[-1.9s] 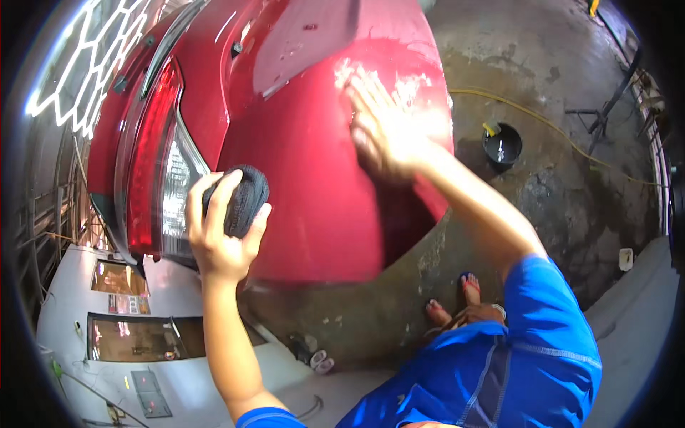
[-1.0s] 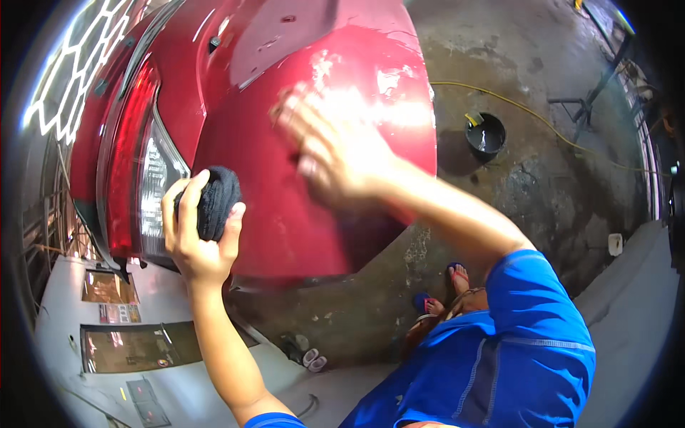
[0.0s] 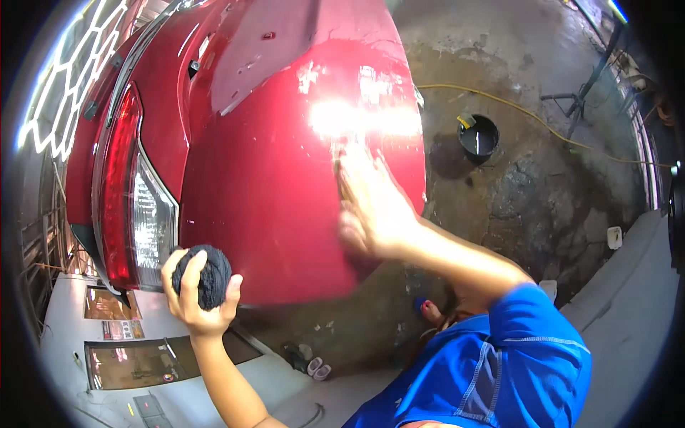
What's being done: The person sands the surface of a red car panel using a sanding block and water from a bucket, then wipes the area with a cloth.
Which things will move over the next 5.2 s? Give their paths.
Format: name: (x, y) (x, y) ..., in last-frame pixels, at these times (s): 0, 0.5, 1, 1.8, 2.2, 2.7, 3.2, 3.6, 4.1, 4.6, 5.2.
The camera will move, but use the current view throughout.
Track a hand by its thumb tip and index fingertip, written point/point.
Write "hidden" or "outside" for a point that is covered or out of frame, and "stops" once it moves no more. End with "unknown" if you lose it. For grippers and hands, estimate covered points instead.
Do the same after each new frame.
black cloth: (204, 277) (202, 275) (217, 252) (207, 259) (185, 278) (162, 319) (159, 311) (197, 263) (189, 265) (174, 289) (183, 281)
sanding block with gray-green sandpaper: (351, 166) (328, 160) (364, 40) (337, 53) (260, 163) (232, 133) (211, 185) (282, 250) (360, 243) (264, 262) (336, 249)
left hand: (235, 273)/(202, 252) (238, 269)/(203, 246) (249, 256)/(212, 229) (236, 266)/(189, 242) (215, 275)/(169, 253) (175, 337)/(131, 303) (189, 324)/(135, 285) (228, 268)/(186, 235) (218, 276)/(164, 242) (191, 319)/(139, 269) (212, 308)/(149, 261)
right hand: (341, 217)/(341, 165) (322, 220)/(332, 145) (321, 112)/(333, 64) (290, 139)/(305, 70) (277, 244)/(253, 164) (238, 244)/(209, 164) (260, 311)/(208, 247) (314, 298)/(267, 231) (377, 318)/(339, 264) (327, 343)/(268, 296) (365, 313)/(315, 278)

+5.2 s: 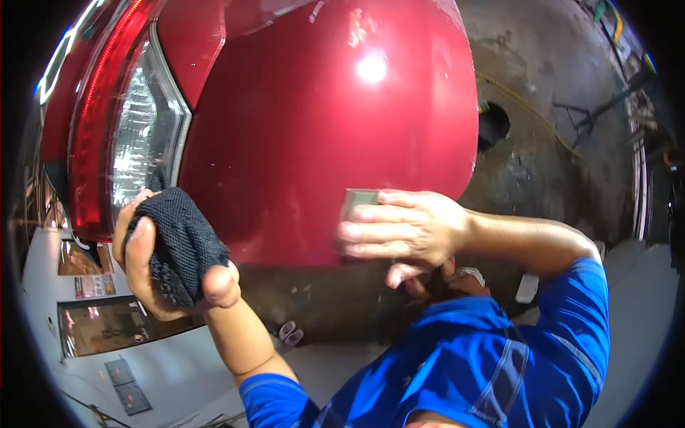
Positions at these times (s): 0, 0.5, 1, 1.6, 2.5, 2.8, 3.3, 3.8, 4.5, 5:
black cloth: (180, 246) (191, 242) (176, 249) (177, 263) (175, 243) (176, 248) (168, 249) (189, 326) (218, 331) (204, 250)
sanding block with gray-green sandpaper: (362, 214) (308, 172) (401, 172) (373, 162) (440, 10) (434, 60) (456, 49) (402, 200) (258, 98) (271, 147)
left hand: (226, 286)/(130, 218) (226, 283)/(137, 221) (212, 287)/(128, 228) (207, 310)/(127, 252) (192, 272)/(132, 229) (184, 277)/(127, 232) (189, 274)/(129, 225) (218, 364)/(150, 309) (222, 345)/(202, 321) (250, 248)/(188, 225)
right hand: (386, 288)/(338, 246) (375, 272)/(314, 207) (417, 252)/(374, 185) (404, 244)/(349, 175) (400, 65)/(404, 21) (429, 117)/(428, 69) (442, 92)/(450, 55) (386, 286)/(393, 188) (292, 211)/(251, 113) (321, 191)/(282, 118)

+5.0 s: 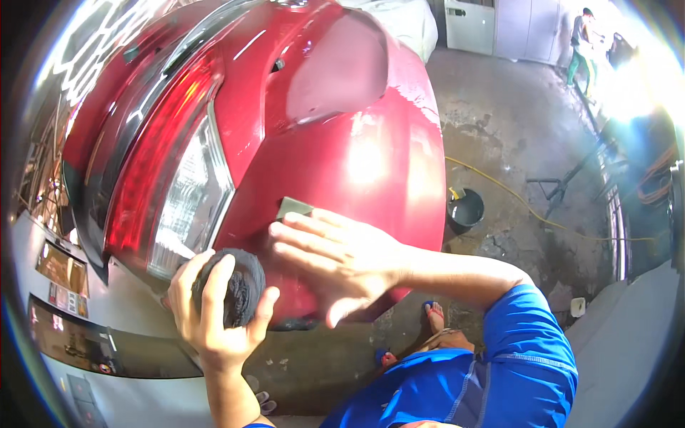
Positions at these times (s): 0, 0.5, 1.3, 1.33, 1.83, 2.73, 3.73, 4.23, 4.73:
black cloth: (236, 287) (297, 198) (327, 190) (326, 202) (318, 220) (364, 150) (329, 184) stops
sanding block with gray-green sandpaper: (293, 219) (416, 100) (395, 87) (388, 95) (395, 88) (408, 64) (406, 111) (418, 70) (411, 121)
left hand: (273, 293)/(228, 264) (322, 217)/(299, 170) (341, 194)/(333, 162) (339, 206)/(330, 175) (338, 219)/(315, 191) (368, 162)/(368, 129) (341, 189)/(319, 167) stops
right hand: (328, 260)/(305, 197) (372, 157)/(386, 111) (391, 154)/(379, 111) (392, 171)/(374, 122) (394, 130)/(390, 95) (398, 95)/(394, 71) (399, 139)/(377, 98) (425, 157)/(404, 119) (412, 138)/(396, 112)

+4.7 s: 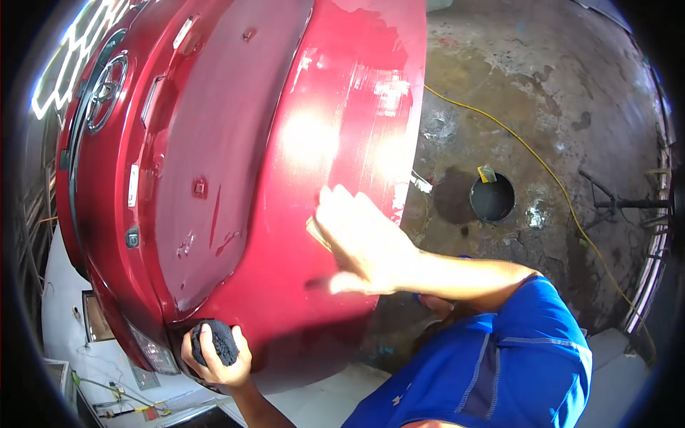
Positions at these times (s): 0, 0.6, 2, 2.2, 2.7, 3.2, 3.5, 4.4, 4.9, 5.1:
black cloth: (215, 342) (214, 337) (212, 342) (212, 341) (290, 265) (339, 60) (304, 137) (343, 270) (292, 225) (307, 194)
sanding block with gray-green sandpaper: (324, 223) (356, 90) (375, 72) (379, 57) (392, 115) (388, 123) (385, 119) (411, 228) (361, 249) (424, 95)
left hand: (233, 327)/(203, 326) (233, 319)/(203, 319) (231, 323)/(199, 323) (232, 324)/(200, 324) (310, 263)/(296, 244) (349, 77)/(341, 60) (329, 149)/(320, 129) (363, 281)/(366, 209) (311, 228)/(308, 202) (320, 210)/(317, 183)
right hand: (325, 249)/(327, 168) (351, 137)/(371, 72) (351, 105)/(383, 55) (348, 99)/(376, 51) (357, 188)/(381, 128) (376, 157)/(416, 110) (388, 108)/(399, 109) (434, 229)/(406, 190) (355, 274)/(355, 228) (385, 144)/(403, 104)

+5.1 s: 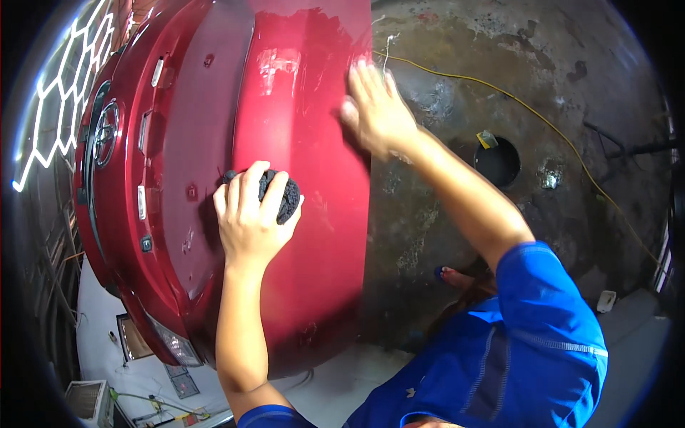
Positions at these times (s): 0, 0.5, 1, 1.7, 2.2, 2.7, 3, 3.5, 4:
black cloth: (272, 195) (275, 115) (270, 236) (241, 357) (240, 348) (233, 348) (229, 348) (231, 344) (221, 357)
sanding block with gray-green sandpaper: (362, 80) (357, 228) (356, 102) (266, 197) (268, 97) (268, 270) (233, 204) (294, 220) (334, 96)
left hand: (288, 206)/(277, 184) (297, 127)/(291, 100) (291, 251)/(288, 223) (256, 345)/(231, 343) (251, 338)/(227, 338) (243, 335)/(220, 336) (242, 330)/(218, 331) (247, 330)/(219, 330) (236, 350)/(205, 343)
right hand: (338, 135)/(348, 94) (348, 241)/(351, 195) (335, 144)/(351, 100) (271, 224)/(267, 177) (240, 175)/(250, 108) (269, 318)/(248, 251) (253, 291)/(241, 224) (280, 282)/(289, 207) (295, 152)/(318, 96)

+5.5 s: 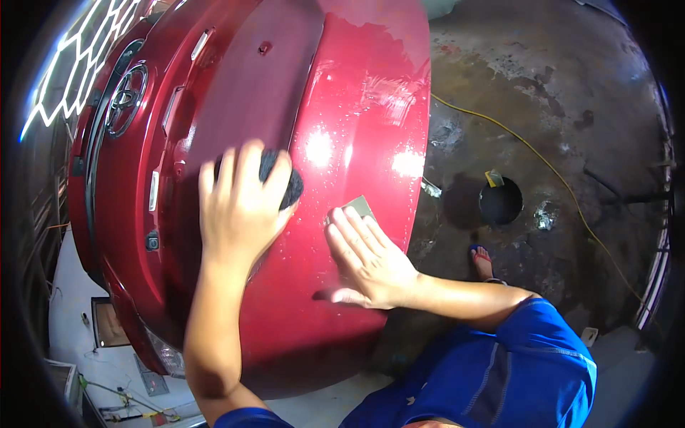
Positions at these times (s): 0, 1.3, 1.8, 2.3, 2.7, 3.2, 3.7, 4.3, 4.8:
black cloth: (270, 180) (227, 365) (225, 359) (239, 331) (297, 272) (283, 330) (246, 378) stops
sanding block with gray-green sandpaper: (353, 217) (323, 70) (356, 66) (423, 65) (414, 75) (383, 248) (379, 246) (396, 244) (421, 197)
left hand: (284, 195)/(277, 165) (234, 347)/(209, 350) (235, 343)/(209, 346) (255, 318)/(224, 316) (313, 268)/(294, 250) (303, 321)/(279, 312) (258, 361)/(231, 365) stops
right hand: (329, 277)/(335, 203) (309, 124)/(326, 63) (329, 140)/(335, 83) (371, 113)/(401, 68) (378, 123)/(403, 80) (362, 295)/(371, 228) (360, 289)/(381, 217) (358, 299)/(394, 232) (371, 261)/(415, 198)

